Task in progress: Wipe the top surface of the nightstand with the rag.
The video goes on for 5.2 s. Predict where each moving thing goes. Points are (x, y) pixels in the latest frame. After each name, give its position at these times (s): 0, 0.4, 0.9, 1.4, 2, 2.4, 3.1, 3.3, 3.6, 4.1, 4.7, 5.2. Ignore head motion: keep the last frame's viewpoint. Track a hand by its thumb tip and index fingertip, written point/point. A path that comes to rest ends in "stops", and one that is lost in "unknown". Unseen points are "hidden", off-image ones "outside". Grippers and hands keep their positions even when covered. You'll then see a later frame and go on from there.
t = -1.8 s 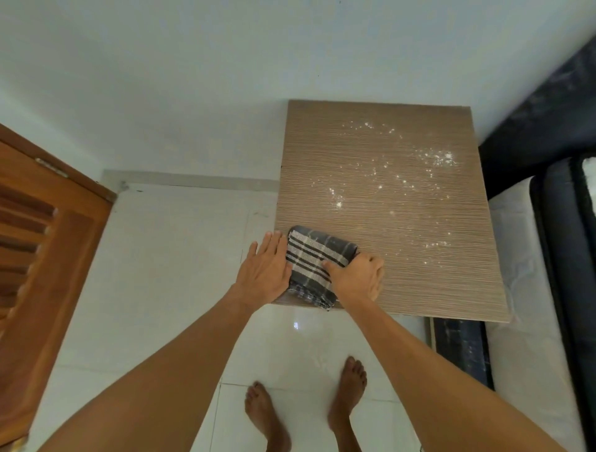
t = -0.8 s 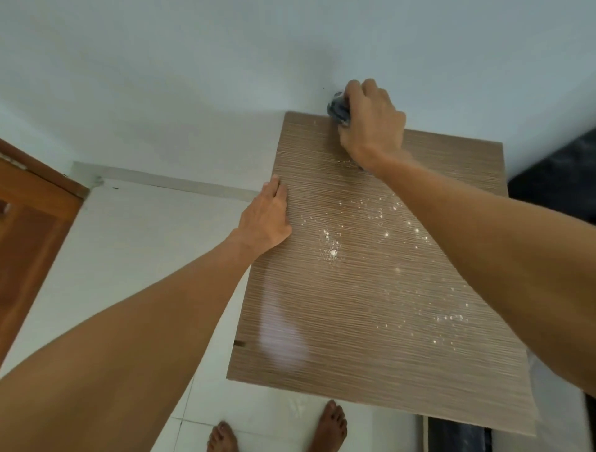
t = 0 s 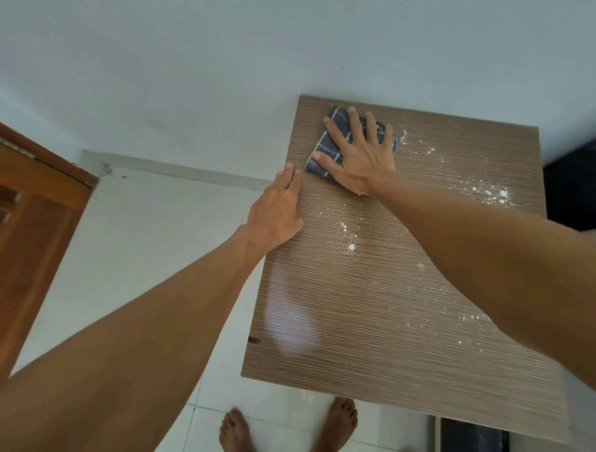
gray plaid rag: (343, 144) (326, 208) (299, 324) (323, 397) (407, 133) (399, 141) (358, 281) (341, 326) (323, 365) (373, 377) (459, 143) (424, 140)
left hand: (293, 208)/(297, 167) (282, 217)/(290, 180) (270, 250)/(282, 209) (320, 249)/(314, 217) (335, 234)/(331, 203) (334, 233)/(331, 203) (320, 218)/(317, 196) (321, 228)/(319, 204) (320, 239)/(317, 213) (360, 239)/(351, 212) (377, 231)/(371, 203) (374, 232)/(368, 204)
right hand: (317, 153)/(330, 118) (301, 225)/(318, 179) (275, 342)/(273, 304) (313, 417)/(299, 385) (400, 135)/(404, 114) (382, 146)/(389, 118) (332, 297)/(339, 253) (312, 345)/(317, 297) (313, 394)/(292, 356) (404, 418)/(359, 386) (462, 161)/(454, 119) (410, 139)/(412, 120)

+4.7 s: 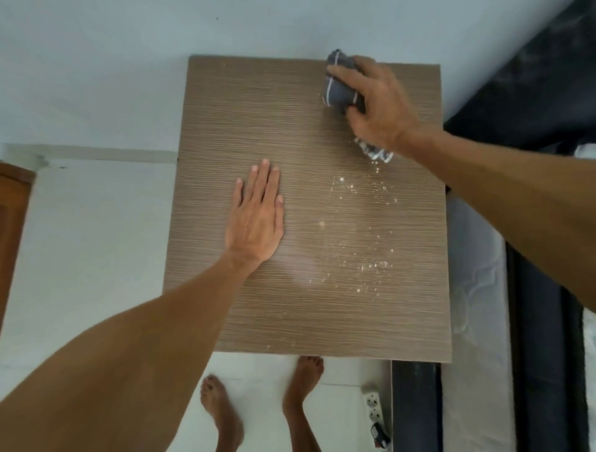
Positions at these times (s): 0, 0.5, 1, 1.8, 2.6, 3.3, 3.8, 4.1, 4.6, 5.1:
gray plaid rag: (345, 93) (320, 94) (320, 99) (290, 256) (274, 345) (383, 189) (375, 98) (369, 120) (353, 224) (333, 308)
left hand: (276, 196)/(270, 167) (274, 197)/(269, 169) (275, 196)/(269, 168) (256, 208)/(257, 182) (253, 260)/(252, 230) (317, 221)/(312, 192) (315, 211)/(313, 182) (315, 211)/(313, 182) (316, 212)/(308, 183) (306, 236)/(304, 208)
right hand: (350, 112)/(336, 68) (301, 94)/(309, 73) (306, 95)/(311, 71) (267, 273)/(275, 227) (296, 362)/(254, 340) (405, 212)/(382, 172) (370, 100)/(375, 67) (356, 128)/(359, 94) (335, 240)/(339, 198) (310, 332)/(321, 278)

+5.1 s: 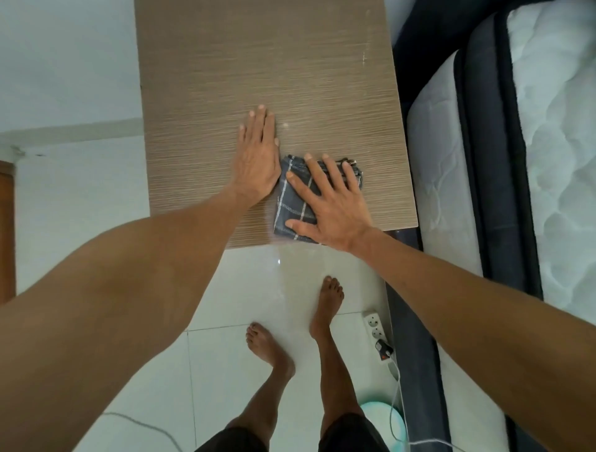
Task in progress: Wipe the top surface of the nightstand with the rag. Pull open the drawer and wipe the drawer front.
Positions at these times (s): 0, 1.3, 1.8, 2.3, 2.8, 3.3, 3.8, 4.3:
gray plaid rag: (307, 198) (371, 27) (343, 7) (350, 88) (356, 181) (332, 219) (315, 293) (255, 282)
wooden nightstand drawer: (279, 296) (279, 296) (279, 296) (279, 296) (279, 296) (279, 296) (279, 296) (262, 306)
left hand: (273, 137)/(267, 113) (325, 101)/(314, 76) (322, 103)/(312, 78) (311, 103)/(308, 72) (303, 153)/(301, 127) (286, 218)/(280, 184) (249, 292)/(248, 262) (189, 285)/(185, 256)
right hand: (289, 220)/(293, 175) (393, 46)/(371, 7) (337, 11)/outside (345, 96)/(347, 60) (347, 191)/(360, 151) (338, 236)/(343, 206) (322, 307)/(319, 279) (262, 296)/(258, 269)

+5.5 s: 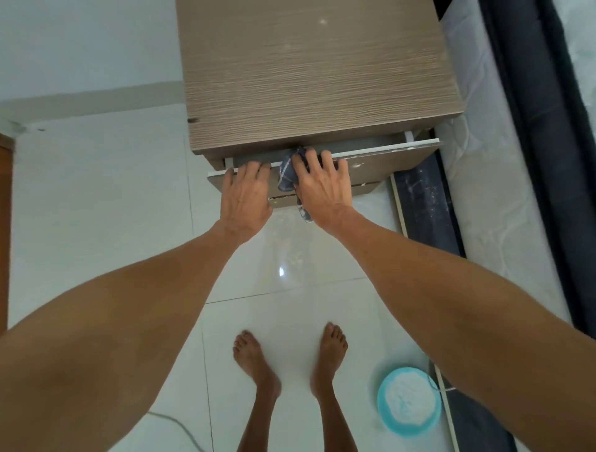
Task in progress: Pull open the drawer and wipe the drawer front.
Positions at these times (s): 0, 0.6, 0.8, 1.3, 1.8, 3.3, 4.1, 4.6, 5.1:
gray plaid rag: (291, 172) (402, 155) (428, 149) (417, 205) (383, 210) (340, 157) (243, 168) (285, 168) (373, 150)
wooden nightstand drawer: (331, 169) (327, 174) (327, 173) (323, 173) (323, 160) (318, 168) stops
left hand: (261, 201)/(265, 167) (291, 205)/(297, 158) (292, 206)/(297, 158) (273, 222)/(278, 176) (271, 212)/(276, 162) (211, 171)/(210, 156) (201, 181)/(210, 158) (246, 183)/(252, 157) (260, 170)/(261, 148)
right hand: (306, 198)/(303, 163) (418, 185)/(416, 142) (432, 184)/(443, 139) (421, 208)/(432, 191) (389, 206)/(395, 191) (327, 158)/(366, 146) (219, 182)/(205, 172) (274, 187)/(254, 176) (353, 164)/(361, 145)

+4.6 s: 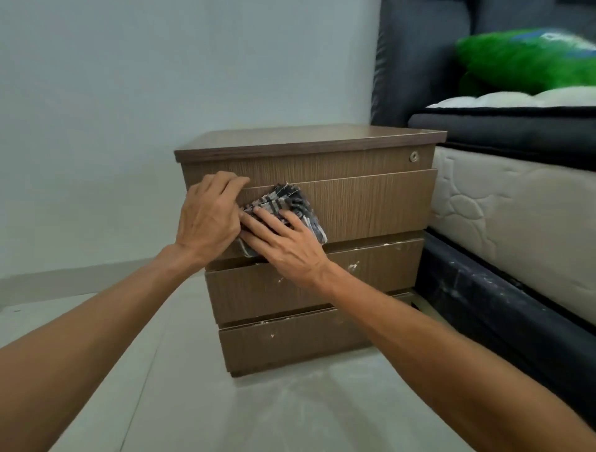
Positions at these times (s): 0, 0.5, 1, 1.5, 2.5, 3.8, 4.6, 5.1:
gray plaid rag: (282, 214) (380, 204) (434, 223) (379, 241) (273, 275) (398, 257) (246, 309) (229, 330)
wooden nightstand drawer: (324, 280) (324, 280) (324, 278) (327, 279) (332, 289) (324, 291) (328, 289) (330, 289)
left hand: (231, 202)/(243, 183) (251, 211)/(255, 181) (206, 286)/(211, 262) (211, 278)/(213, 270) (200, 287)/(209, 281) (237, 266)/(245, 275) (235, 265)/(243, 277) (238, 263)/(243, 272)
right hand: (268, 250)/(243, 227) (365, 233)/(365, 198) (432, 240)/(446, 206) (374, 259)/(388, 219) (261, 304)/(265, 267) (416, 246)/(435, 267) (262, 292)/(253, 317) (241, 321)/(234, 320)

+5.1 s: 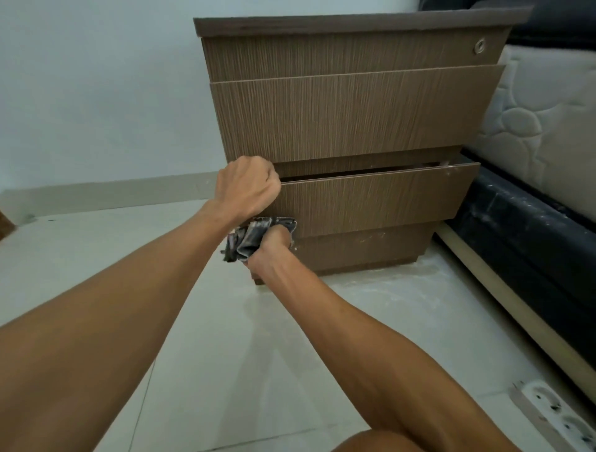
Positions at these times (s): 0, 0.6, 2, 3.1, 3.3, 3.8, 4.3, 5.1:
gray plaid rag: (256, 237) (447, 216) (440, 215) (397, 255) (383, 258) (278, 250) (332, 247) (452, 255)
wooden nightstand drawer: (346, 252) (346, 252) (346, 252) (348, 249) (349, 251) (355, 260) stops
left hand: (266, 168)/(270, 180) (274, 210)/(275, 185) (290, 194)/(276, 181) (254, 259)/(258, 241) (254, 257)/(258, 245) (261, 257)/(258, 258) (262, 258)/(256, 258) (265, 265)/(259, 256)
right hand: (267, 229)/(261, 227) (462, 216)/(451, 215) (458, 212)/(466, 202) (411, 243)/(413, 235) (394, 244)/(396, 233) (277, 255)/(273, 234) (333, 259)/(335, 239) (456, 262)/(471, 241)

